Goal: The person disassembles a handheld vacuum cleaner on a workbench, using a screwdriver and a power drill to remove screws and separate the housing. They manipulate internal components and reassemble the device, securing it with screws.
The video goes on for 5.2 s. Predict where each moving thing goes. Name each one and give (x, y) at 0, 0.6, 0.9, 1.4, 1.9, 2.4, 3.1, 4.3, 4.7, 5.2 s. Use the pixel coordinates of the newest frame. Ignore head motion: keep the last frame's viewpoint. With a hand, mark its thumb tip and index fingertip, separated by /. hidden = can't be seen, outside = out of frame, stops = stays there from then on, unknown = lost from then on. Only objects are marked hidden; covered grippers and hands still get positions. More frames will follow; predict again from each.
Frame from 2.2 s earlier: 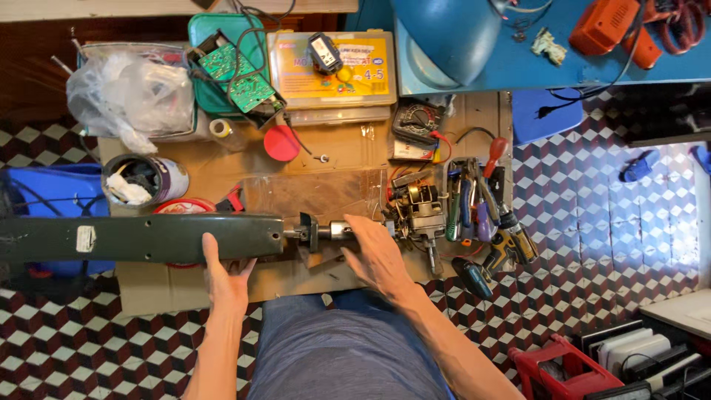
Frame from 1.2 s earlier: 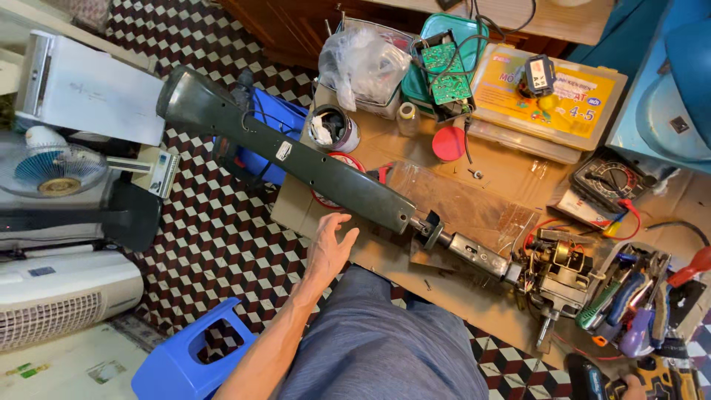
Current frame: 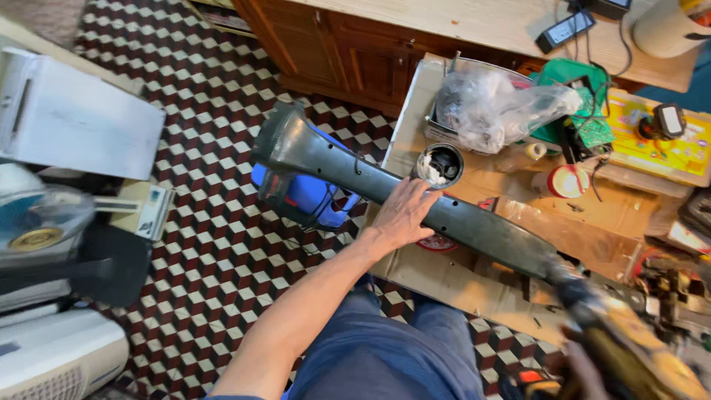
long dark green appliance housing with motor: (431, 210) (409, 179) (410, 168) (407, 172) (405, 170) (398, 177) (397, 181) (398, 179) stops
yellow and black cordless drill: (628, 344) (495, 271) (485, 269) (454, 245) (460, 241) (454, 240) (455, 239) (456, 242) (486, 249) (469, 202)
left hand: (428, 230)/(437, 188) (419, 228)/(427, 178) (426, 228)/(435, 181) (421, 229)/(443, 185) (420, 227)/(444, 182) (419, 222)/(445, 185) (423, 223)/(443, 188) (422, 218)/(444, 184) stops
right hand: (542, 339)/(555, 327) (466, 282)/(481, 267) (459, 274)/(477, 264) (436, 253)/(459, 248) (436, 248)/(446, 253) (433, 252)/(445, 246) (433, 248)/(440, 248) (432, 250)/(444, 253) (451, 253)/(460, 257) (446, 216)/(466, 212)

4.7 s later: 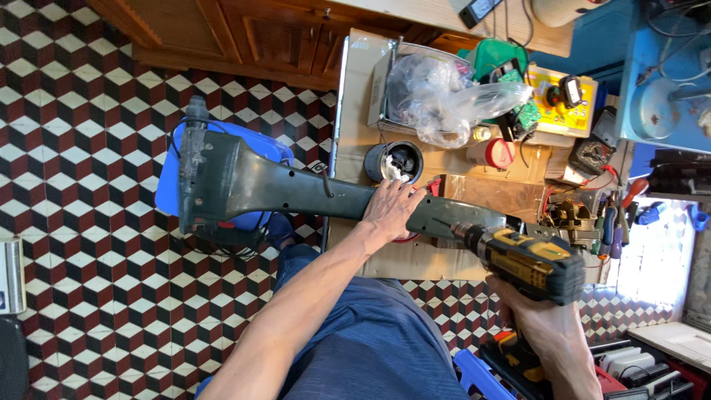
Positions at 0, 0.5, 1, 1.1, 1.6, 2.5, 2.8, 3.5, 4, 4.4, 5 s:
yellow and black cordless drill: (529, 273) (499, 231) (495, 219) (492, 218) (492, 214) (489, 213) (489, 212) (492, 211) (491, 214) stops
right hand: (492, 279)/(495, 277) (474, 243)/(484, 231) (466, 230)/(470, 220) (467, 230)/(474, 216) (464, 228)/(471, 212) (461, 229)/(467, 223) (460, 228)/(467, 221) (464, 228)/(468, 217) (461, 229)/(465, 222) (459, 232)/(466, 221) (458, 229)/(466, 213)

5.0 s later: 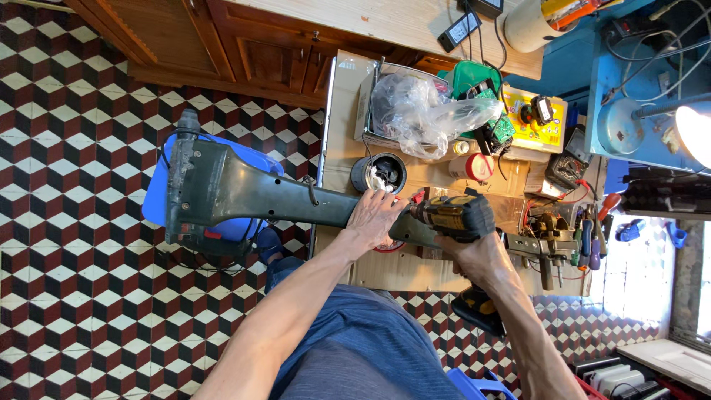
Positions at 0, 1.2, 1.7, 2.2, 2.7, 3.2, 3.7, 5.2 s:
long dark green appliance housing with motor: (399, 222) (397, 224) (398, 223) (397, 221) (398, 221) (399, 221) (401, 221) (323, 215)
yellow and black cordless drill: (462, 224) (464, 224) (465, 221) (465, 219) (467, 218) (475, 227) (530, 299) (329, 240)
left hand: (390, 244)/(405, 201) (389, 242)/(403, 200) (389, 246)/(403, 200) (389, 246)/(403, 199) (388, 245)/(403, 198) (389, 245)/(404, 199) (399, 245)/(411, 201) (223, 241)/(259, 215)
right hand: (436, 238)/(443, 223) (438, 237)/(443, 225) (439, 234)/(445, 220) (440, 232)/(445, 223) (441, 231)/(445, 220) (449, 237)/(456, 224) (503, 301)/(499, 290) (309, 270)/(316, 240)

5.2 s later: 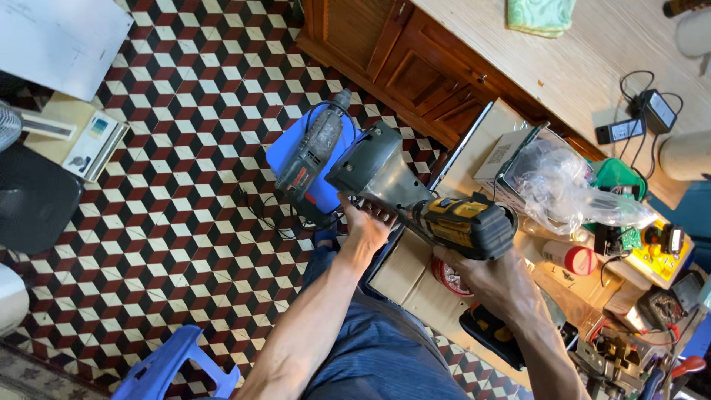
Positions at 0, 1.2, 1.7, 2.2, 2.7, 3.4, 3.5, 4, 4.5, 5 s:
long dark green appliance housing with motor: (428, 222) (430, 222) (434, 226) (435, 253) (428, 248) (425, 246) (423, 245) (425, 245) (439, 252) (434, 251)
yellow and black cordless drill: (469, 236) (473, 234) (480, 243) (481, 239) (452, 221) (449, 214) (449, 216) (447, 216) (424, 193) (416, 192)
left hand: (338, 193)/(373, 191) (334, 175)/(355, 176) (335, 174)/(354, 175) (365, 202)/(343, 177) stops
right hand: (440, 249)/(450, 231) (445, 253)/(450, 233) (456, 266)/(465, 251) (441, 263)/(446, 249) (416, 243)/(424, 235) (411, 235)/(423, 232) (412, 236)/(422, 230) (409, 237)/(420, 233) (390, 224)/(403, 209) (381, 222)/(395, 207)

